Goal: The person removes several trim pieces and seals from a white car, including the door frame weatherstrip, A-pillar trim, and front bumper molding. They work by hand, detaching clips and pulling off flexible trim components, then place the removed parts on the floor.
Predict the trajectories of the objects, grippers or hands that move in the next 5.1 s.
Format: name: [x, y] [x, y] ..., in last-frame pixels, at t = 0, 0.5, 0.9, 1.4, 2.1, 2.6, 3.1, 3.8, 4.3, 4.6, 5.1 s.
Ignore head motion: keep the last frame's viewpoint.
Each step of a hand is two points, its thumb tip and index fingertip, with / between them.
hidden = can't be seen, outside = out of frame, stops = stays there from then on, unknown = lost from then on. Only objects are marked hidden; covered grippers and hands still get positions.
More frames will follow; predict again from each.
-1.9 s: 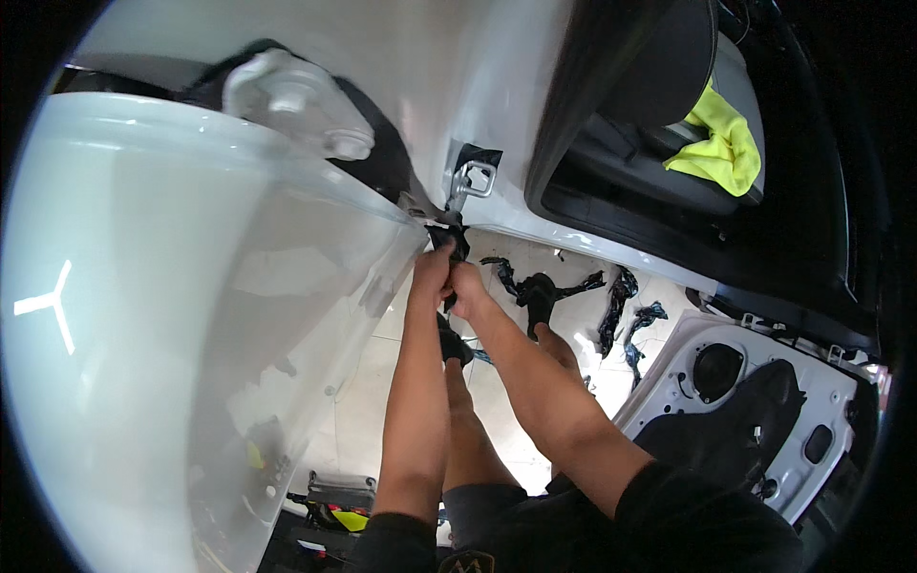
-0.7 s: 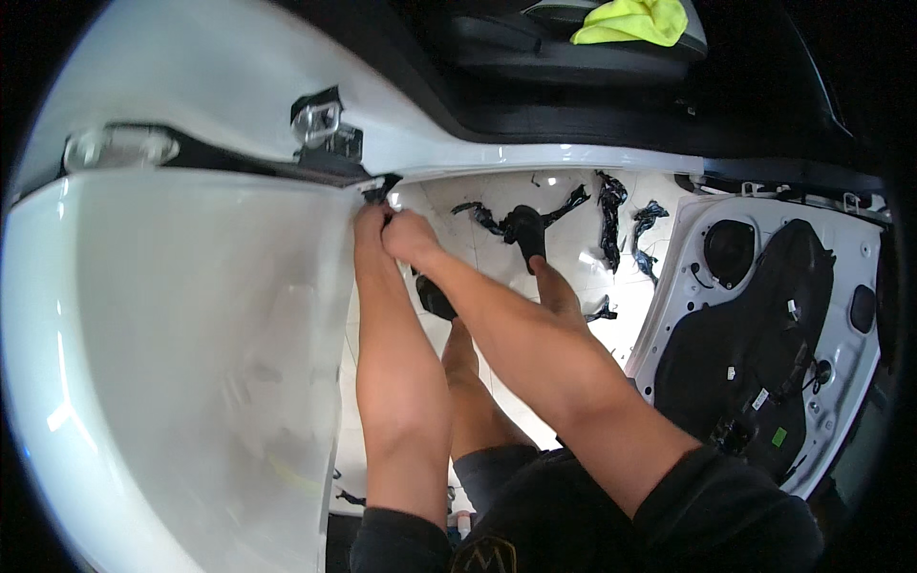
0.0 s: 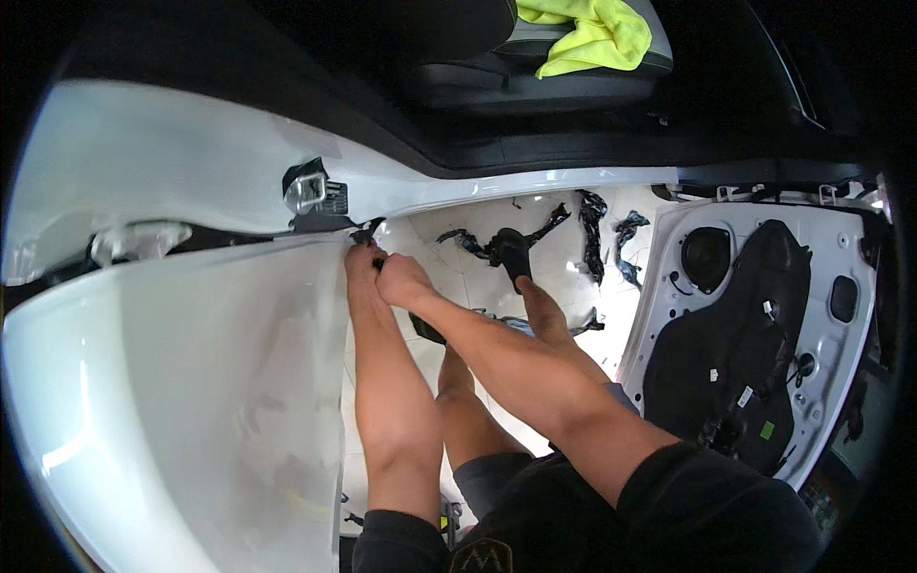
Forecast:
crumpled black vinyl strip: [374, 246] [375, 248] [373, 251] [392, 298] [413, 332] [425, 350] [443, 383] [414, 363] [383, 323] [393, 339] [437, 396]
left hand: [383, 240]/[380, 240] [375, 236]/[378, 240] [374, 237]/[374, 242] [404, 298]/[409, 299] [385, 230]/[368, 233] [359, 240]/[363, 247] [349, 283]/[370, 301] [390, 360]/[417, 373] [348, 217]/[344, 246] [351, 273]/[354, 294] [416, 382]/[404, 392]
right hand: [380, 269]/[387, 269] [380, 274]/[387, 273] [373, 272]/[377, 268] [439, 348]/[439, 340] [458, 398]/[462, 379] [481, 401]/[482, 372] [451, 296]/[451, 274] [346, 279]/[361, 286] [384, 321]/[383, 308] [383, 375]/[387, 363] [341, 227]/[359, 242]

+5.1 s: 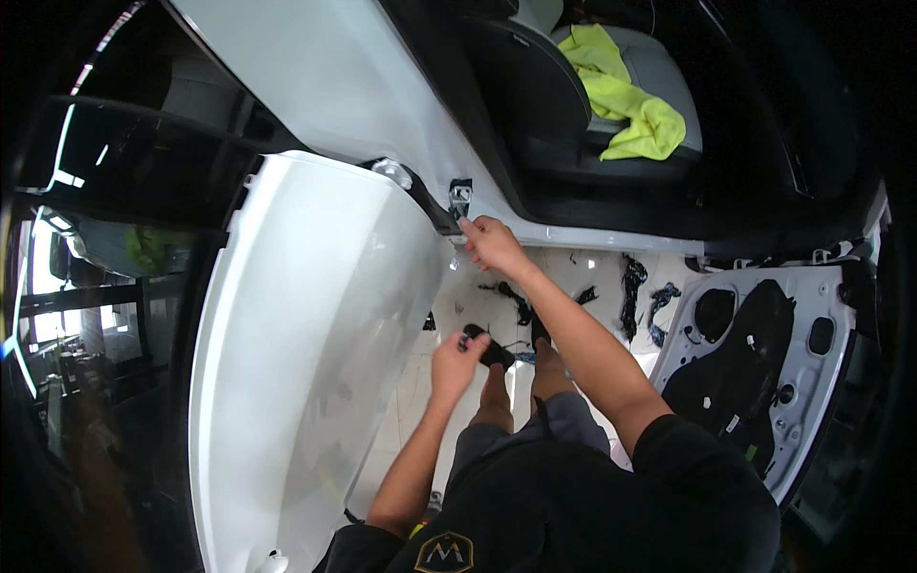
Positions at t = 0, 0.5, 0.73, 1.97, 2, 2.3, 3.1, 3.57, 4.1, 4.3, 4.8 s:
crumpled black vinyl strip: [494, 354] [497, 377] [511, 374] [627, 400] [618, 401] [605, 412] hidden hidden hidden hidden hidden
short black vinyl scrap: hidden hidden hidden [436, 347] [430, 348] [438, 377] [493, 319] hidden hidden hidden hidden
left hand: [484, 337]/[471, 349] [479, 384]/[476, 378] [447, 397]/[445, 394] [441, 373]/[435, 377] [437, 369]/[431, 371] [441, 340]/[444, 343] unknown
right hand: [463, 223]/[468, 238] [503, 275]/[509, 277] [585, 349]/[594, 351] [632, 374]/[630, 374] [629, 377]/[627, 377] [594, 418]/[590, 421] [669, 310]/[665, 317] unknown

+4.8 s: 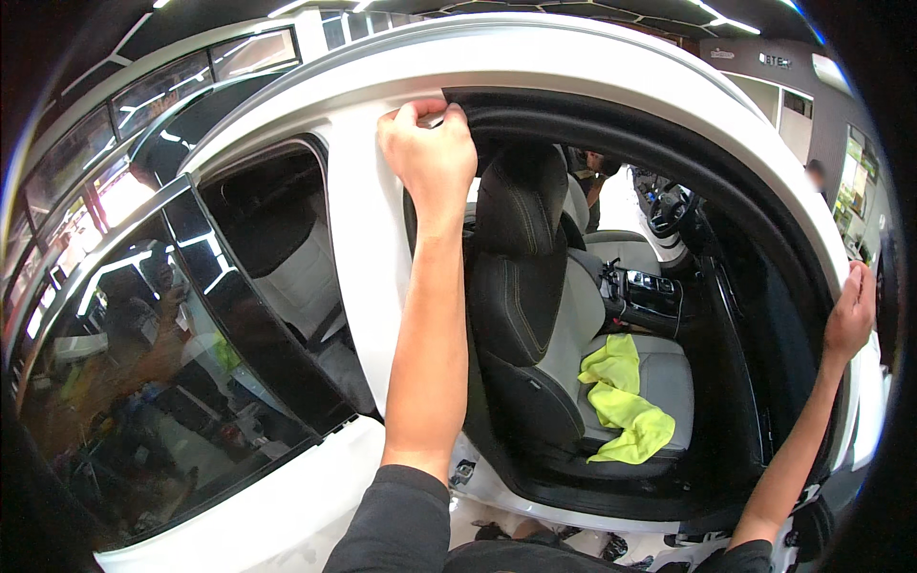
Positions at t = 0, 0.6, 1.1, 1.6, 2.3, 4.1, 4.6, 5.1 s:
left hand: [453, 109]/[436, 105] [454, 109]/[443, 109] [453, 107]/[446, 107] [469, 101]/[434, 112] [463, 98]/[432, 113] [447, 95]/[441, 103] [457, 96]/[439, 97] [439, 83]/[420, 94]

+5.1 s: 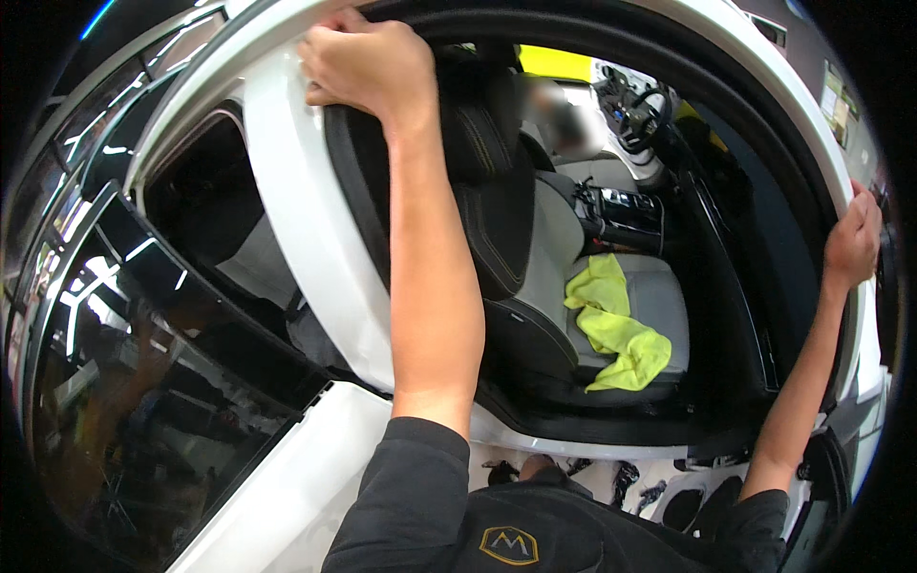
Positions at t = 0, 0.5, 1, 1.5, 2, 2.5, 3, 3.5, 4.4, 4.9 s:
long glossy black trim strip: [688, 36] [688, 36] [688, 36] [688, 36] [688, 36] [688, 36] [688, 36] [688, 36] [646, 39] [576, 59]
left hand: [348, 6]/[332, 24] [382, 13]/[342, 30] [364, 13]/[338, 27] [328, 29]/[308, 35] outside/[328, 26] [385, 17]/[355, 27] [405, 19]/[375, 39] outside/[354, 38] [329, 220]/[352, 242] [472, 24]/[526, 65]
right hand: [863, 199]/[857, 177] [860, 196]/[856, 180] [860, 200]/[856, 182] [850, 196]/[855, 194] [860, 202]/[858, 186] [852, 192]/[852, 185] [850, 191]/[848, 179] [835, 170]/[818, 158] [462, 18]/[478, 36] [624, 82]/[618, 131]

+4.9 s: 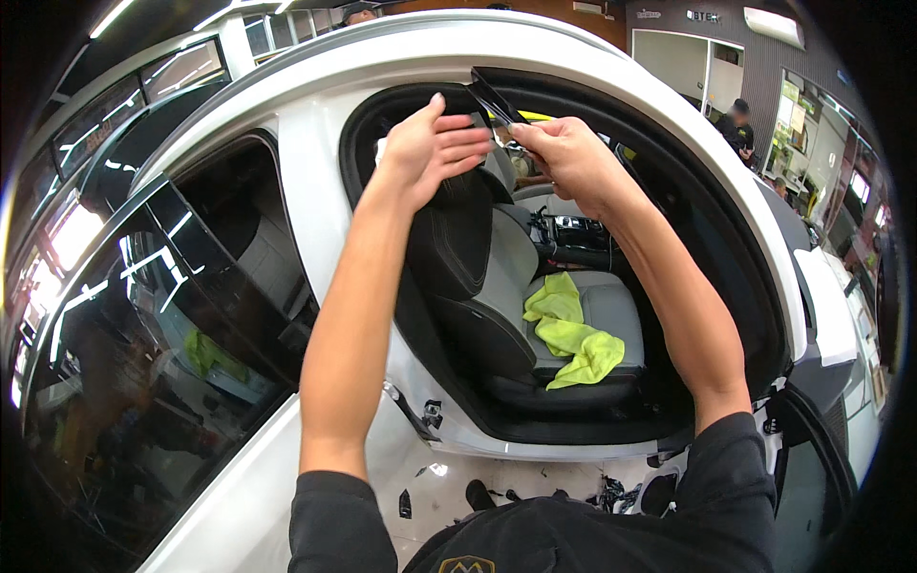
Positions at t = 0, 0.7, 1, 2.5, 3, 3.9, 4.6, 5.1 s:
long glossy black trim strip: [502, 112] [561, 202] [556, 191] [717, 405] [665, 366] [633, 545] [461, 565] hidden
left hand: [434, 98]/[467, 120] [582, 148]/[604, 169] [623, 206]/[646, 233] [743, 416]/[743, 433] [707, 408]/[703, 425] [619, 540]/[625, 532] [476, 544]/[455, 550] [458, 557]/[446, 559]
right hand: [513, 126]/[513, 154] [643, 248]/[643, 279] [619, 127]/[579, 150] [691, 546]/[667, 558] [756, 278]/[747, 272] [644, 555]/[645, 543] outside/[647, 564] outside/[637, 566]

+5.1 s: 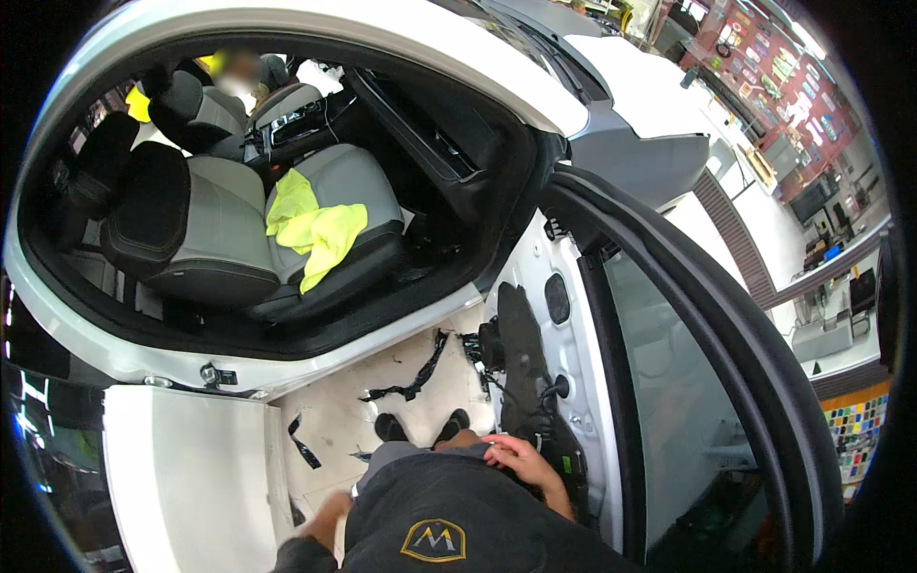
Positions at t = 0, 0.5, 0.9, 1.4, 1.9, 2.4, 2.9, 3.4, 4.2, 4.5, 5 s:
left hand: [348, 490]/[342, 496] [399, 321]/[400, 322] [366, 347]/[368, 347] [344, 263]/[350, 265] [340, 289]/[343, 290] [341, 273]/[344, 274] [348, 283]/[352, 283] [354, 279]/[357, 279] [355, 273]/[360, 273] [347, 292]/[352, 290] [350, 285]/[354, 282]
right hand: [494, 451]/[484, 441] [484, 434]/[475, 430] [434, 351]/[437, 354] [532, 150]/[533, 150] [529, 139]/[531, 145] [535, 134]/[535, 140] [541, 143]/[539, 146] [529, 133]/[530, 139] [540, 146]/[538, 157] [529, 140]/[532, 151] [532, 140]/[533, 150]

